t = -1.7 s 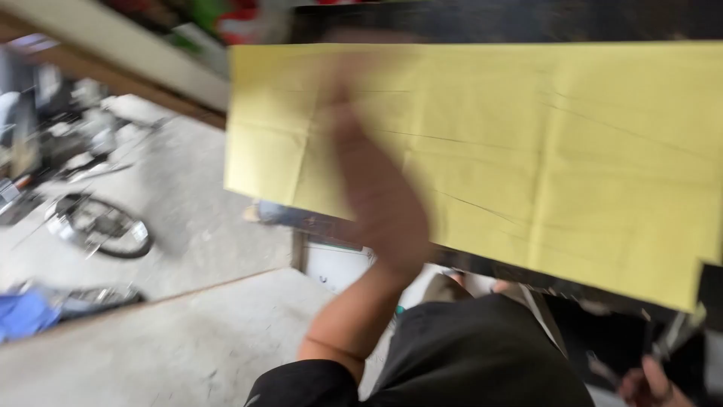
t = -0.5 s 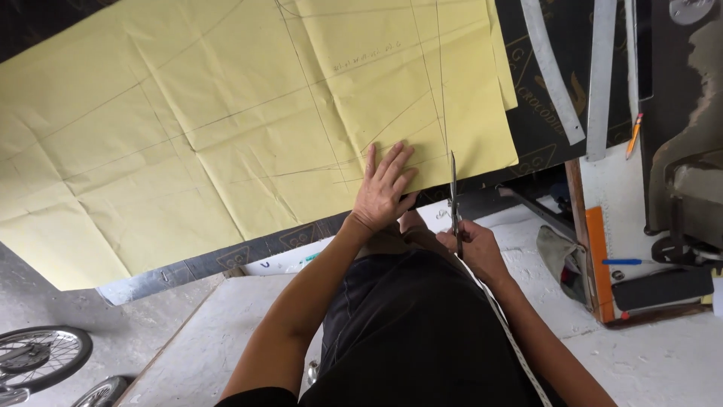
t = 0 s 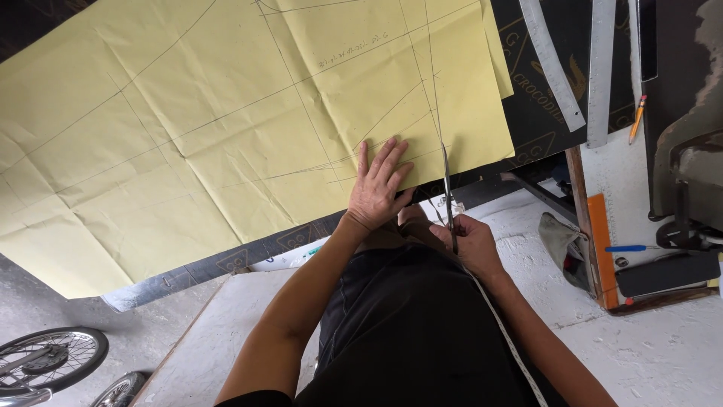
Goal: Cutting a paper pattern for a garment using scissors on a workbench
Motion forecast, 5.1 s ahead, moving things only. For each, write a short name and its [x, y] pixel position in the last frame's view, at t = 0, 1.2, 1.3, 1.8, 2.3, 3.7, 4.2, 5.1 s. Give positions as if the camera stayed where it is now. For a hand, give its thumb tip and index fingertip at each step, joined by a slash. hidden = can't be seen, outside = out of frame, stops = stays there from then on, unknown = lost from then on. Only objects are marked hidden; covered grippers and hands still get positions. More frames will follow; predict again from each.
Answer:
metal tailor's scissors: [448, 198] [449, 174] [449, 167] [450, 153] [447, 141] [454, 97] [447, 78] [439, 45]
large yellow pattern paper: [220, 122] [220, 122] [220, 122] [220, 122] [220, 122] [239, 101] [232, 103] [230, 106]
left hand: [415, 186]/[412, 166] [416, 183]/[411, 182] [417, 185]/[411, 184] [416, 185]/[411, 184] [415, 183]/[411, 181] [407, 40]/outside [405, 40]/outside [403, 44]/outside
right hand: [429, 230]/[444, 239] [430, 202]/[445, 219] [429, 198]/[445, 215] [427, 183]/[444, 201] [425, 170]/[445, 190] [438, 136]/[463, 146] [431, 118]/[453, 131] [417, 82]/[439, 104]

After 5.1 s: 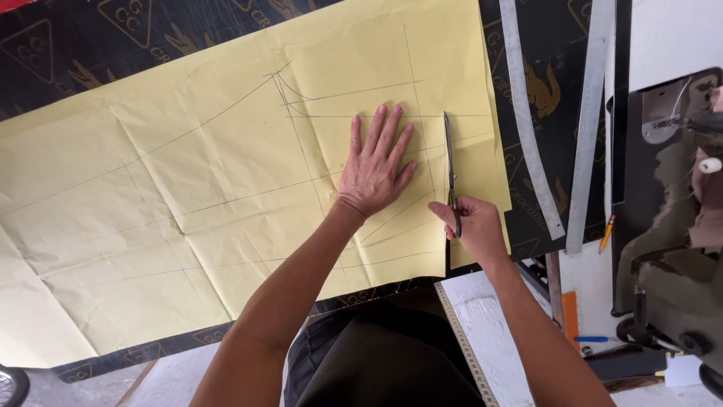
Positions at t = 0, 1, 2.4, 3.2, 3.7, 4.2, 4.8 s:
metal tailor's scissors: [452, 176] [487, 129] [426, 165] [419, 147] [469, 113] [480, 101] [455, 87]
large yellow pattern paper: [237, 192] [263, 203] [221, 193] [214, 200] [237, 199] stops
left hand: [417, 164]/[413, 124] [446, 170]/[423, 164] [408, 178]/[405, 180] [408, 182]/[404, 181] [431, 192]/[427, 196] [428, 191]/[425, 192] [425, 194]/[424, 193]
right hand: [430, 205]/[447, 226] [510, 161]/[546, 127] [410, 197]/[429, 212] [402, 177]/[419, 197] [488, 145]/[511, 142] [513, 124]/[533, 112] [486, 115]/[514, 80]

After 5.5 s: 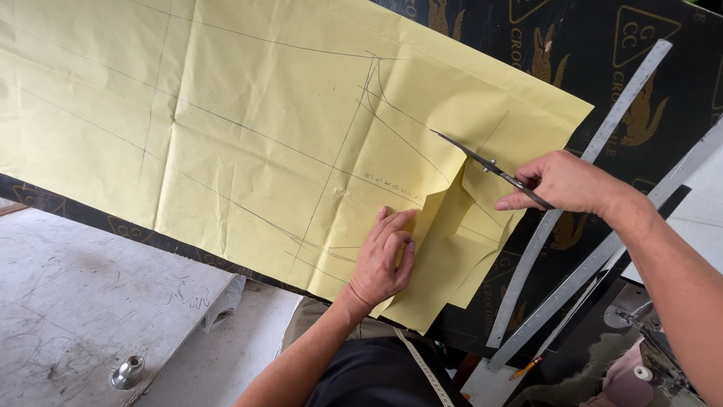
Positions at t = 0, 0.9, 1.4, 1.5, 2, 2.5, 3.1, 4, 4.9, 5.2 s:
metal tailor's scissors: [491, 167] [464, 149] [439, 141] [438, 140] [420, 133] [393, 128] [370, 124] [351, 110] [343, 87] [346, 130]
large yellow pattern paper: [260, 130] [233, 127] [218, 118] [217, 116] [208, 112] [202, 108] [196, 109] [190, 100] [172, 105] [140, 112]
left hand: [408, 242]/[407, 244] [327, 212]/[325, 211] [299, 212]/[297, 210] [290, 208]/[288, 207] [271, 205]/[271, 201] [255, 193]/[252, 196] [244, 192]/[239, 194] [238, 195]/[235, 198] [237, 200]/[233, 204] [240, 251]/[245, 247]
right hand: [498, 209]/[547, 195] [471, 190]/[518, 179] [448, 184]/[492, 173] [444, 182]/[489, 173] [425, 174]/[469, 163] [388, 170]/[413, 178] [354, 155]/[372, 176] [329, 132]/[339, 158] [317, 102]/[325, 135] [330, 150]/[343, 185]

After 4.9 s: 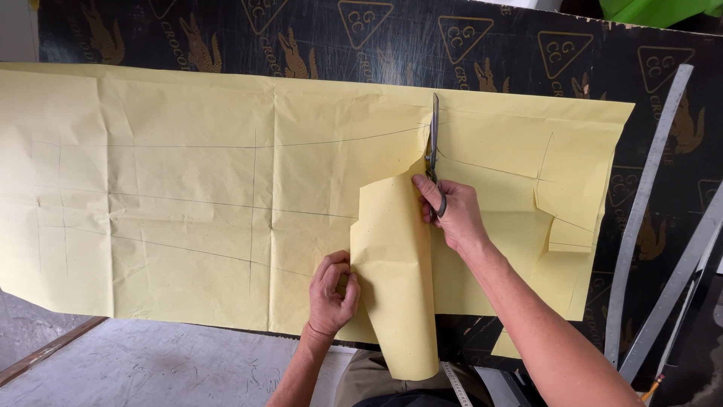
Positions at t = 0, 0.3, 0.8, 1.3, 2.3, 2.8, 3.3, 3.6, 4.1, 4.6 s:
metal tailor's scissors: [433, 158] [447, 193] [476, 215] [500, 163] [494, 141] [481, 142] [459, 148] [439, 154] [413, 159] [388, 165]
large yellow pattern paper: [288, 203] [283, 216] [283, 228] [291, 223] [302, 242] [299, 246] [291, 247] [285, 244] [278, 243] [275, 240]
left hand: [353, 273]/[349, 278] [389, 320]/[387, 315] [384, 205]/[345, 169] [391, 217]/[349, 177] [389, 219]/[348, 181] [389, 221]/[346, 181] [386, 223]/[344, 182] [384, 223]/[341, 183] [381, 224]/[334, 185] [380, 224]/[332, 185]
right hand: [415, 175]/[421, 200] [437, 213]/[452, 241] [484, 229]/[491, 246] [520, 193]/[541, 194] [528, 168]/[554, 131] [515, 167]/[538, 132] [492, 171]/[514, 137] [468, 182]/[493, 151] [441, 192]/[464, 161] [410, 197]/[431, 184]

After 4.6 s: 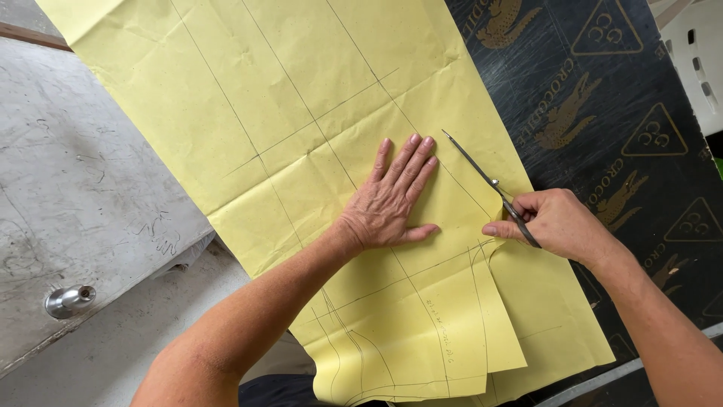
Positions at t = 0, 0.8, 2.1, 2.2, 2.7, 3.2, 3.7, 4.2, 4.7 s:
metal tailor's scissors: [495, 187] [464, 159] [467, 172] [459, 172] [444, 141] [424, 110] [404, 85] [394, 63] [371, 32]
large yellow pattern paper: [333, 153] [324, 147] [320, 145] [318, 143] [312, 128] [307, 130] [307, 125] [302, 114] [285, 95]
left hand: [442, 231]/[436, 157] [437, 230]/[435, 155] [367, 154]/[350, 80] [348, 126]/[314, 48] [347, 125]/[314, 49] [346, 123]/[312, 46] [344, 127]/[312, 50] [318, 68]/[293, 1] [292, 9]/outside
right hand: [486, 232]/[514, 238] [454, 202]/[498, 205] [457, 215]/[509, 216] [452, 210]/[503, 211] [435, 185]/[487, 177] [412, 157]/[467, 147] [396, 129]/[423, 138] [384, 108]/[408, 118] [360, 77]/[389, 88]

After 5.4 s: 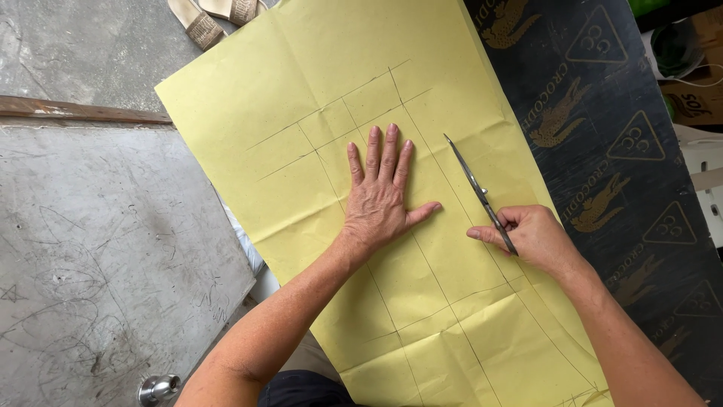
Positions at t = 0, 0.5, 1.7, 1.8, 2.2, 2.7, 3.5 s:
metal tailor's scissors: [481, 193] [465, 169] [443, 143] [437, 136] [432, 129] [481, 222] outside
large yellow pattern paper: [435, 277] [431, 274] [428, 267] [428, 267] [432, 280] [437, 295] [485, 346]
right hand: [475, 232]/[497, 241] [456, 209]/[482, 221] [429, 180]/[455, 197] [422, 170]/[445, 189] [417, 161]/[440, 180] [453, 269]/[478, 284] outside

